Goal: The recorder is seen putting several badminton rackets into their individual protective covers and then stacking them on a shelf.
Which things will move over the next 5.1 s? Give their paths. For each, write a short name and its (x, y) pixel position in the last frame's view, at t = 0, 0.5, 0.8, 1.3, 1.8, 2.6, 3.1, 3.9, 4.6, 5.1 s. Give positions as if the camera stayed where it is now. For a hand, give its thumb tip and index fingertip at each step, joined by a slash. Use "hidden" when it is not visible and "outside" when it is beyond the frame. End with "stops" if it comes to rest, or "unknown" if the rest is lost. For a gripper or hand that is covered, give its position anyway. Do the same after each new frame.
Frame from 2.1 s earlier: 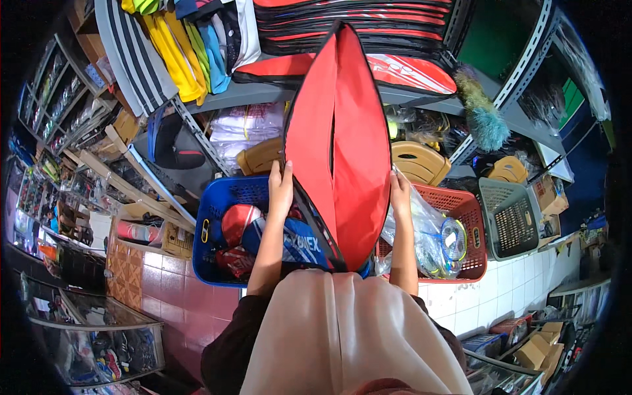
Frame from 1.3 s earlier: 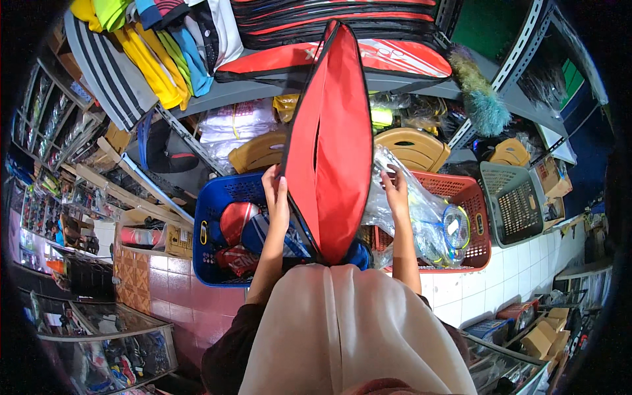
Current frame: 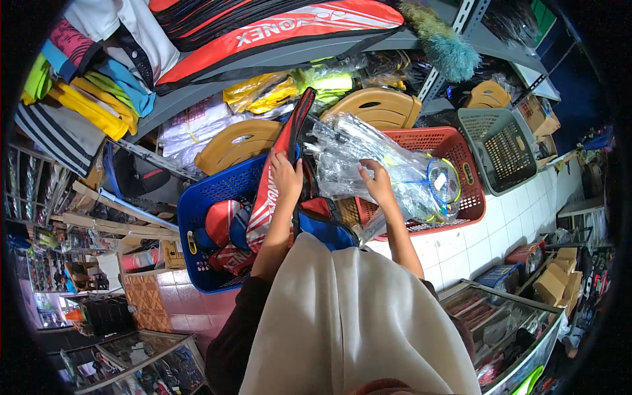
red Yonex racket cover: (279, 178) (302, 137) (311, 115) (328, 112) (328, 108) (315, 121) (311, 107) (308, 120) stops
blue and yellow racket in plastic wrap: (417, 183) (417, 183) (417, 183) (417, 183) (417, 183) (417, 183) (417, 183) (414, 183) (415, 178) (446, 177)
left hand: (300, 159)/(284, 152) (306, 141)/(300, 136) (310, 76)/(298, 83) outside (325, 101)/(313, 78) (296, 126)/(281, 109) (335, 127)/(325, 107) (394, 185)/(395, 182) (385, 190)/(386, 190) (409, 195)/(410, 191)
right hand: (360, 168)/(362, 163) (312, 162)/(312, 133) (312, 127)/(320, 75) (343, 72)/(335, 59) (350, 83)/(354, 73) (343, 114)/(349, 87) (351, 125)/(358, 103) (409, 182)/(410, 188) (405, 176)/(402, 184) (433, 179)/(429, 183)

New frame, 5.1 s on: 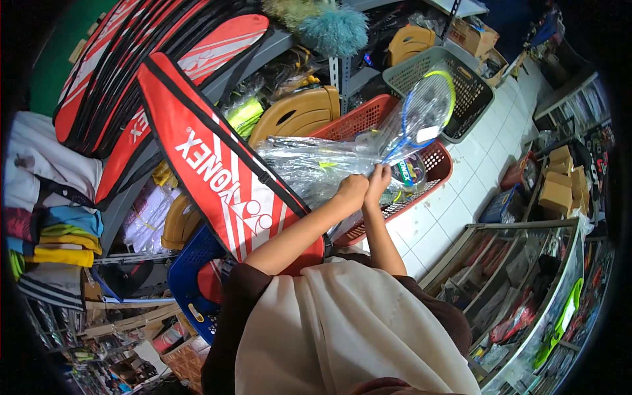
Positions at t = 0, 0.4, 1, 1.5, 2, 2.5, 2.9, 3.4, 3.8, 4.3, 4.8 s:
red Yonex racket cover: (217, 170) (217, 170) (217, 170) (217, 170) (217, 170) (217, 170) (217, 170) (211, 180) (211, 181) (211, 168) (215, 176)
blue and yellow racket in plastic wrap: (390, 156) (349, 82) (127, 155) (101, 190) (72, 280) (92, 279) (102, 214) (89, 184) (70, 204) (85, 181) (97, 175)
left hand: (360, 192)/(360, 186) (347, 158)/(340, 145) (247, 168)/(225, 148) (143, 229)/(119, 223) (141, 219)/(84, 214) (194, 204)/(161, 206) (177, 174)/(159, 182) (245, 177)/(226, 174) (249, 158)/(213, 151) (255, 154)/(219, 151) (273, 164)/(249, 148)
right hand: (378, 164)/(376, 170) (340, 121)/(346, 122) (194, 161)/(187, 139) (193, 131)/(171, 121) (153, 109)/(138, 117) (135, 147)/(91, 134) (211, 181)/(189, 146) (206, 147)/(191, 118) (204, 150)/(175, 113) (213, 148)/(190, 113) (215, 149)/(198, 119)

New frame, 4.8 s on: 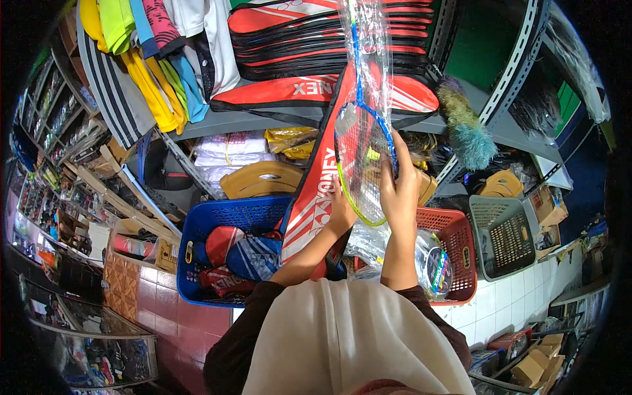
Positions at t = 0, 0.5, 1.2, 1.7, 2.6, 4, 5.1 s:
red Yonex racket cover: (322, 173) (316, 155) (317, 161) (340, 160) (312, 158) (310, 165) (307, 156)
blue and yellow racket in plastic wrap: (359, 97) (384, 91) (338, 118) (327, 160) (338, 171) (321, 111) (316, 85)
left hand: (369, 201)/(363, 176) (339, 179)/(338, 180) (330, 172)/(332, 169) (304, 169)/(306, 165) (320, 188)/(318, 190) (307, 28)/(313, 35) (288, 21)/(294, 9)
right hand: (386, 159)/(393, 133) (409, 160)/(420, 128) (359, 172)/(365, 134) (346, 233)/(351, 196) (326, 116)/(328, 107) (311, 124)/(314, 113) (325, 60)/(349, 37)

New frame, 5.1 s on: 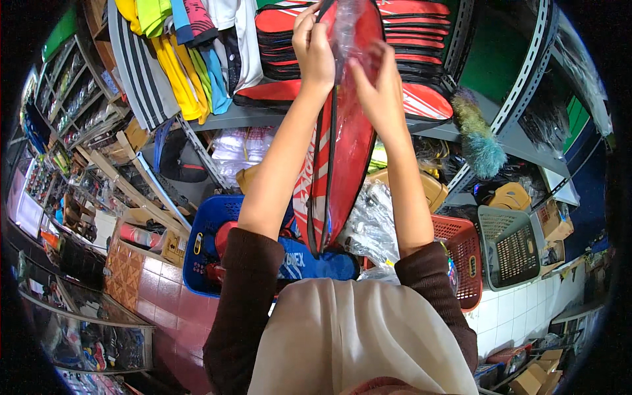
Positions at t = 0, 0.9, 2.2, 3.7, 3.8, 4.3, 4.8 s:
red Yonex racket cover: (341, 138) (350, 136) (363, 140) (334, 135) (334, 134) (334, 152) (322, 155)
blue and yellow racket in plastic wrap: (343, 84) hidden (365, 60) hidden hidden hidden hidden
left hand: (321, 23)/(327, 13) (360, 38)/(355, 1) (357, 55)/(359, 61) outside outside (351, 95)/(327, 69) (312, 40)/(315, 33)
right hand: (353, 61)/(375, 42) (353, 28)/(358, 23) (379, 17)/(376, 3) (372, 116)/(370, 112) (363, 129)/(364, 127) (353, 127)/(351, 121) (344, 194)/(343, 189)

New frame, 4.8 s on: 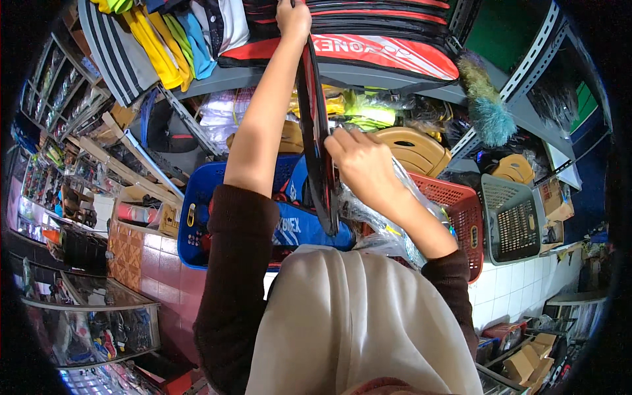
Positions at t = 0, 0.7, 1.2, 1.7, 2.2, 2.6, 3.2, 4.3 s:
red Yonex racket cover: (314, 114) (326, 143) (320, 131) (332, 110) (356, 96) (359, 54) (400, 18) (365, 22)
left hand: outside (326, 60)/(329, 37) (311, 34)/(317, 18) (298, 79)/(308, 53) (321, 74)/(314, 32) (341, 145)/(352, 92) (379, 115)/(374, 52) (384, 37)/(378, 27)
right hand: (339, 156)/(338, 151) (344, 155)/(345, 151) (336, 216)/(341, 200) (357, 150)/(381, 123) (366, 141)/(369, 128) (378, 85)/(381, 75) (402, 68)/(401, 51) (410, 51)/(408, 26)

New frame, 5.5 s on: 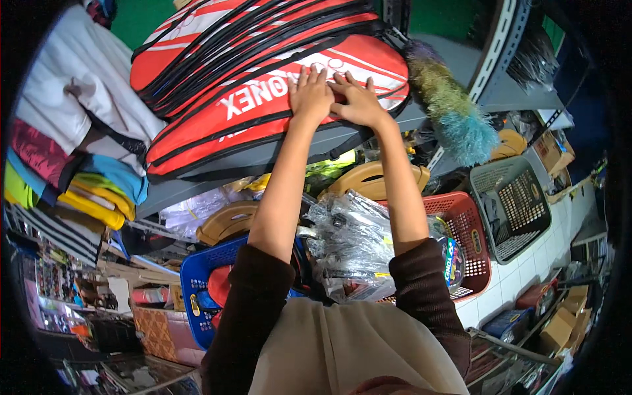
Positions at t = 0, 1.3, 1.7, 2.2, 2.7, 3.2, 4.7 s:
red Yonex racket cover: (276, 99) (244, 122) (241, 124) (249, 108) (242, 114) (259, 115) (259, 115)
blue Yonex racket cover: (296, 291) (296, 291) (296, 291) (296, 291) (296, 291) (294, 282) (257, 233)
left hand: (326, 86)/(323, 69) (166, 149)/(163, 157) (163, 155)/(156, 156) (190, 145)/(167, 138) (178, 161)/(172, 156) (298, 293)/(289, 284) (199, 259)/(174, 217)
right hand: (331, 110)/(328, 83) (194, 161)/(184, 146) (190, 159)/(184, 143) (206, 147)/(188, 132) (200, 163)/(185, 142) (276, 287)/(275, 278) (244, 287)/(235, 254)

